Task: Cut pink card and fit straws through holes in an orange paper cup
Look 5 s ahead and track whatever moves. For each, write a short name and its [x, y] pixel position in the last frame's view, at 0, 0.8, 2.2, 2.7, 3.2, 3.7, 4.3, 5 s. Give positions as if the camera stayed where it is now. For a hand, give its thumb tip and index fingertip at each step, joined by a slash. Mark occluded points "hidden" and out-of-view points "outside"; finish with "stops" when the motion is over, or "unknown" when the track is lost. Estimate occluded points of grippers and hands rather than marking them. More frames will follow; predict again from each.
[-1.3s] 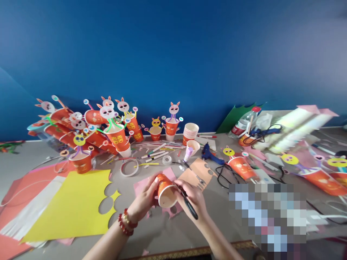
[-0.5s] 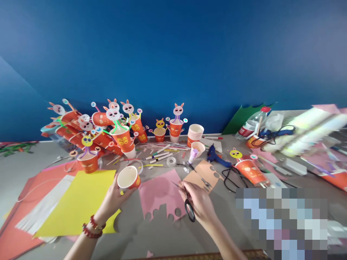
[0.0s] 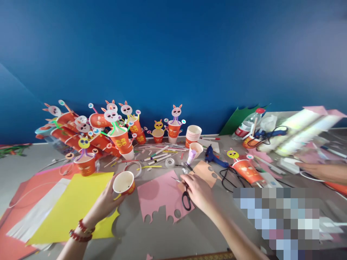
black-handled scissors: [186, 193] [177, 189] stops
left hand: [125, 190]/[119, 172] [151, 205]/[161, 196] [162, 230]/[169, 205] [165, 218]/[168, 194] [168, 215]/[169, 190] [168, 218]/[171, 193] stops
right hand: [190, 185]/[180, 180] [182, 191]/[183, 186] [188, 183]/[187, 186] [185, 186]/[186, 188] [182, 180]/[179, 180] [159, 150]/[159, 146] [159, 149]/[159, 145] [157, 148]/[156, 145]

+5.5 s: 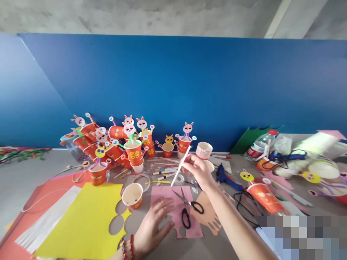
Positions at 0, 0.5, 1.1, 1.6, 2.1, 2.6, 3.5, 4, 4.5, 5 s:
orange paper cup with a hole: [133, 196] [133, 196] [133, 196] [133, 196] [133, 196] [133, 196] [133, 196] [144, 202] [160, 210] [162, 210]
white straw: [181, 166] [183, 195] [183, 201] [183, 210] [174, 221] [173, 216] [169, 201] [162, 188] [166, 196] [166, 196]
left hand: [172, 222]/[177, 207] [173, 212]/[174, 215] [171, 216]/[173, 225] [180, 217]/[182, 225] [179, 212]/[180, 216] [176, 207]/[178, 211] [148, 220]/[137, 229] [147, 208]/[141, 187] [164, 221]/[158, 190] [165, 223]/[160, 190]
right hand: [182, 162]/[181, 164] [187, 185]/[186, 191] [190, 185]/[187, 192] [187, 190]/[187, 199] [177, 192]/[179, 203] [173, 192]/[176, 206] [174, 185]/[174, 189] [170, 185]/[172, 167] [171, 198]/[166, 187] [170, 196]/[163, 186]

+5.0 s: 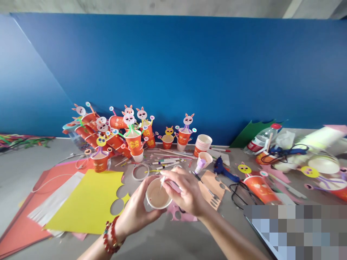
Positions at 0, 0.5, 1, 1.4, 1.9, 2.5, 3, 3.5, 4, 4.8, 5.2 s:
orange paper cup with a hole: [159, 194] [165, 202] [165, 202] [166, 204] [167, 206] [139, 168] stops
white straw: [163, 181] [163, 185] [166, 185] [167, 186] [167, 183] [175, 197] [175, 204] [155, 196] [151, 195] stops
left hand: [162, 206]/[158, 176] [166, 202]/[167, 176] [165, 196]/[168, 175] [166, 197]/[171, 180] [168, 200]/[172, 187] [144, 169]/[136, 160] [142, 172]/[131, 156] [162, 187]/[163, 198] [153, 181]/[156, 183] [152, 181]/[154, 177] [153, 181]/[156, 180]
right hand: [166, 182]/[160, 172] [164, 179]/[161, 178] [165, 176]/[164, 175] [166, 176]/[165, 174] [168, 172]/[167, 171] [184, 177]/[181, 176] [183, 185]/[180, 184] [171, 178]/[169, 176] [168, 168]/[165, 170] [169, 172]/[168, 167] [176, 162]/[174, 159]

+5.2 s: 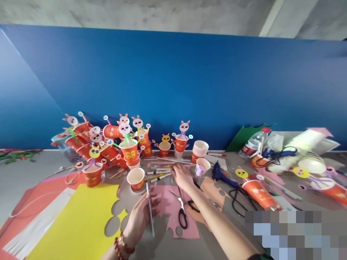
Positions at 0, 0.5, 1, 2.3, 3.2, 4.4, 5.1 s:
white straw: [150, 209] [150, 208] [152, 214] [152, 215] [151, 215] [154, 205] [158, 208]
left hand: [151, 194]/[155, 192] [152, 194]/[156, 194] [155, 199]/[159, 198] [156, 198]/[161, 201] [156, 198]/[161, 201] [153, 205]/[156, 193] [153, 202]/[156, 198]
right hand: [175, 171]/[172, 167] [177, 184]/[175, 175] [174, 174]/[174, 166] [205, 152]/[205, 142] [197, 152]/[196, 149] [175, 163]/[175, 161] [167, 174]/[167, 175]

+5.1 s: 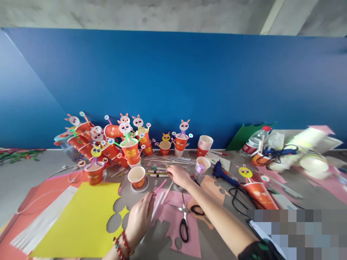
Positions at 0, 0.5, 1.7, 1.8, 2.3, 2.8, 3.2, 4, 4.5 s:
pink straw: [159, 188] [164, 192] [154, 190] [154, 190] [156, 191] [153, 188] [161, 192] [165, 223] [170, 223]
yellow straw: hidden [161, 162] [158, 192] [158, 192] [159, 192] [157, 194] [162, 197] [169, 223] [174, 223]
left hand: [153, 199]/[156, 195] [155, 200]/[159, 202] [151, 201]/[154, 195] [151, 201]/[154, 195] [151, 201]/[154, 195] [154, 198]/[154, 197] [160, 200]/[161, 204] [172, 214]/[177, 221] [177, 214]/[184, 223]
right hand: [167, 173]/[167, 173] [171, 166]/[170, 166] [165, 183]/[155, 172] [163, 190]/[152, 177] [162, 207]/[151, 199] [170, 162]/[169, 155] [164, 196]/[162, 198] [173, 197]/[174, 198] [178, 194]/[174, 197]

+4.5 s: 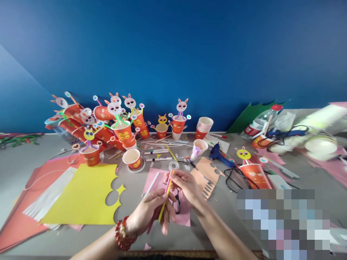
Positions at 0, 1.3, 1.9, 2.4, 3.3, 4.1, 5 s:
black-handled scissors: [178, 201] [178, 201] [178, 201] [178, 201] [180, 192] [187, 192] [184, 202]
pink straw: [161, 200] [162, 203] [160, 206] [159, 206] [153, 206] [150, 203] [153, 209]
yellow straw: [165, 200] [164, 202] [164, 202] [163, 203] [156, 200] [153, 198] [157, 204]
left hand: [168, 192]/[175, 201] [169, 191]/[174, 195] [168, 189]/[172, 194] [168, 188]/[172, 191] [161, 189]/[165, 191] [159, 186]/[164, 193] [164, 195]/[169, 206]
right hand: [170, 175]/[166, 178] [167, 179]/[168, 183] [166, 181]/[165, 185] [165, 179]/[164, 184] [184, 199]/[187, 191] [196, 197]/[195, 195] [182, 211]/[186, 207]

